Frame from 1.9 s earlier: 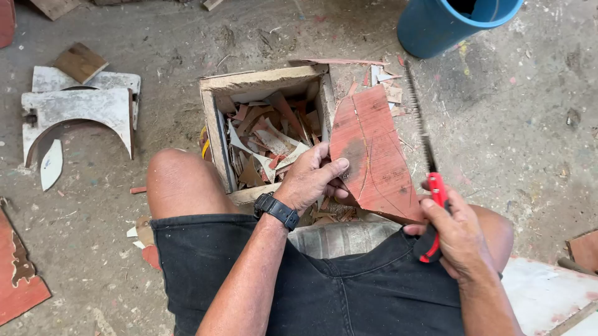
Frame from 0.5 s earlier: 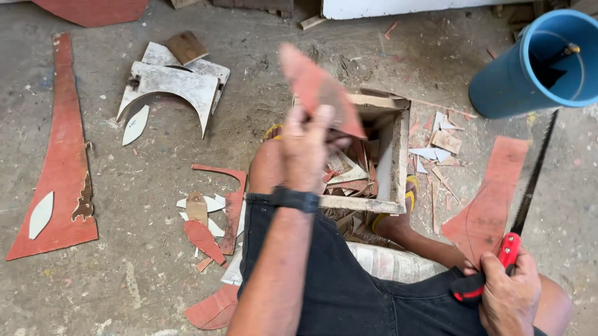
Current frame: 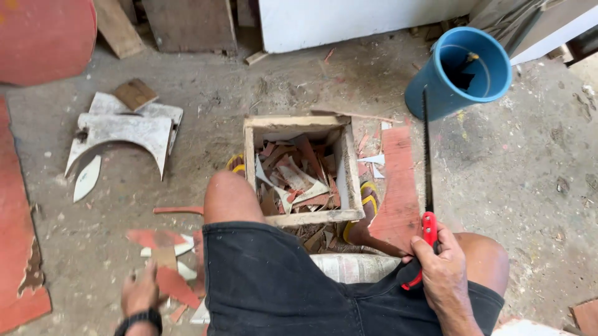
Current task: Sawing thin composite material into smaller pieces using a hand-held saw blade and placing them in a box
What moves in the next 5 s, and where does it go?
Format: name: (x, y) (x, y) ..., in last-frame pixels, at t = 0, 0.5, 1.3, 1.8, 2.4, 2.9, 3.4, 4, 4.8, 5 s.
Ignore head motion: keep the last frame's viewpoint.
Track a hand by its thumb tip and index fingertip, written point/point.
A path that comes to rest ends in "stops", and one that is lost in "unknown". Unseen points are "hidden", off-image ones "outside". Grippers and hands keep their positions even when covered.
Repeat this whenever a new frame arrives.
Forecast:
red-handled hand saw: (429, 205) (413, 213) (400, 215) (421, 226) (376, 210) (375, 215) (378, 222) (376, 221) (363, 208) (369, 216)
long tapered red board piece: (397, 201) (380, 206) (355, 200) (341, 199) (350, 199) (353, 205) stops
left hand: (154, 260)/(135, 274) (232, 182)/(226, 169) (347, 191)/(352, 189) (337, 188)/(336, 196) (360, 219)/(341, 195) (349, 218)/(341, 200) (353, 222)/(343, 204) (355, 225)/(343, 207) (347, 216)/(343, 208) (347, 214)/(345, 209)
right hand: (414, 237)/(421, 221) (398, 244)/(403, 226) (393, 245)/(394, 231) (421, 264)/(423, 242) (389, 241)/(387, 216) (389, 246)/(389, 221) (394, 253)/(392, 227) (392, 251)/(388, 225) (377, 233)/(371, 214) (384, 242)/(378, 221)

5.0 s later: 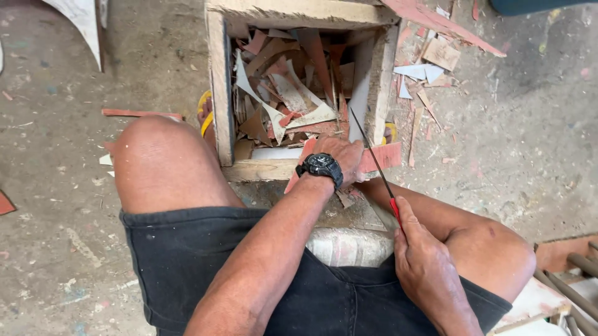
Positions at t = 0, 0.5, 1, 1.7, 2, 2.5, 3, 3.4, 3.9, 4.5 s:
red-handled hand saw: (387, 187) (371, 150) (371, 153) (365, 147) (402, 209) (367, 155) (412, 200) (403, 212) (401, 210) (377, 169)
left hand: (355, 166)/(353, 156) (357, 163)/(351, 159) (355, 167)/(349, 157) (355, 166)/(349, 160) (361, 178)/(352, 161) (354, 175)/(347, 163) (350, 166)/(346, 165) (350, 171)/(347, 159) stops
right hand: (398, 231)/(396, 195) (382, 194)/(383, 164) (384, 196)/(381, 166) (379, 185)/(378, 157) (414, 255)/(415, 216) (380, 198)/(382, 165) (421, 251)/(425, 211) (413, 259)/(418, 219) (412, 257)/(414, 218) (390, 212)/(392, 178)

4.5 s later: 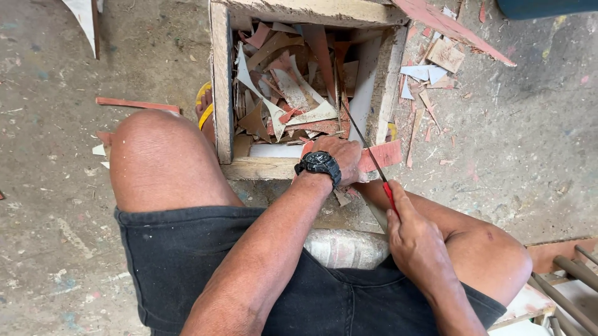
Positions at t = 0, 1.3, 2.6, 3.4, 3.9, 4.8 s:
red-handled hand saw: (379, 171) (376, 165) (364, 147) (373, 161) (372, 161) (389, 197)
left hand: (354, 172)/(349, 163) (355, 168)/(348, 167) (363, 175)/(351, 162) (365, 173)/(350, 161) (364, 180)/(350, 164) (366, 168)/(350, 170)
right hand: (391, 215)/(394, 180) (385, 203)/(387, 171) (375, 184)/(377, 156) (383, 200)/(383, 170) (380, 200)/(381, 170) (397, 240)/(403, 205)

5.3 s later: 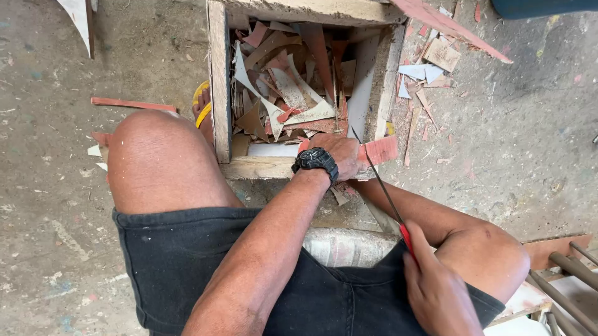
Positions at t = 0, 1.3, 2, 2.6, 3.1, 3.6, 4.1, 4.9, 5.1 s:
red-handled hand saw: (398, 215) (370, 160) (367, 156) (360, 144) (367, 153) (399, 213) (362, 156) (455, 226) (470, 234)
long tapered red board piece: (363, 155) (364, 154) (362, 155) (364, 151) (364, 158) (362, 156) (358, 156) (331, 171) (346, 173)
left hand: (365, 166)/(347, 158) (366, 166)/(351, 157) (363, 163)/(350, 157) (363, 161)/(351, 158) (362, 160)/(350, 159) (361, 164)/(346, 163) (358, 167)/(346, 161) (349, 143)/(336, 144) (361, 139)/(348, 144)
right hand: (407, 259)/(408, 221) (383, 199)/(381, 169) (377, 197)/(378, 168) (372, 183)/(371, 158) (379, 196)/(378, 164) (411, 259)/(413, 220) (374, 196)/(373, 168) (463, 274)/(469, 235) (471, 285)/(481, 247)

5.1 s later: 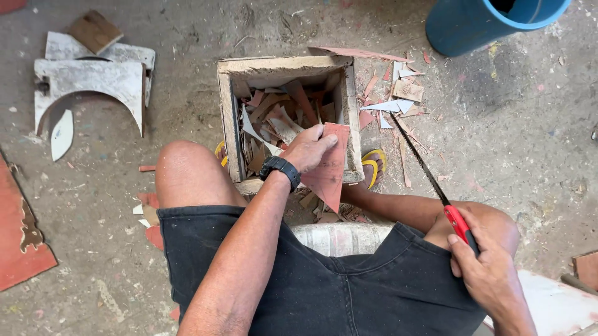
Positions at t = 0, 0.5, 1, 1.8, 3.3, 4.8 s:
red-handled hand saw: (441, 194) (439, 194) (438, 193) (401, 162) (375, 160) (372, 150)
long tapered red board piece: (328, 168) (334, 160) (337, 151) (348, 164) (355, 164) (355, 166)
left hand: (332, 138)/(324, 145) (331, 134)/(337, 127) (328, 128)/(335, 121) (349, 137)/(341, 142) (357, 137)/(343, 140) (357, 131)/(344, 140)
right hand: (454, 237)/(457, 206) (450, 229)/(453, 203) (449, 230)/(453, 204) (403, 201)/(413, 172) (378, 191)/(385, 169) (378, 171)/(380, 158)

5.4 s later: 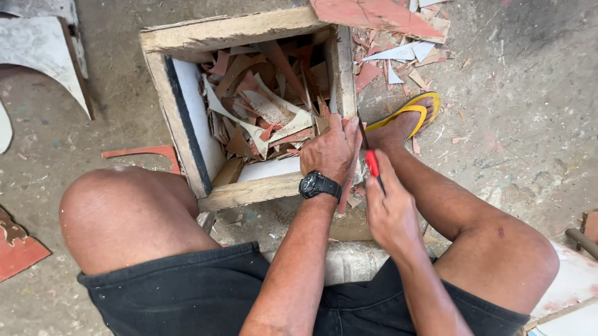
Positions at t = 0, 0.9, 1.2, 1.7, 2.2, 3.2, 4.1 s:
red-handled hand saw: (368, 149) (366, 143) (372, 173) (368, 162) (364, 133) (369, 161) (367, 144)
right hand: (374, 175)/(376, 148) (367, 164)/(374, 135) (378, 212)/(380, 178) (369, 198)/(377, 165) (364, 156)/(371, 129) (373, 197)/(378, 167) (368, 174)/(374, 142)

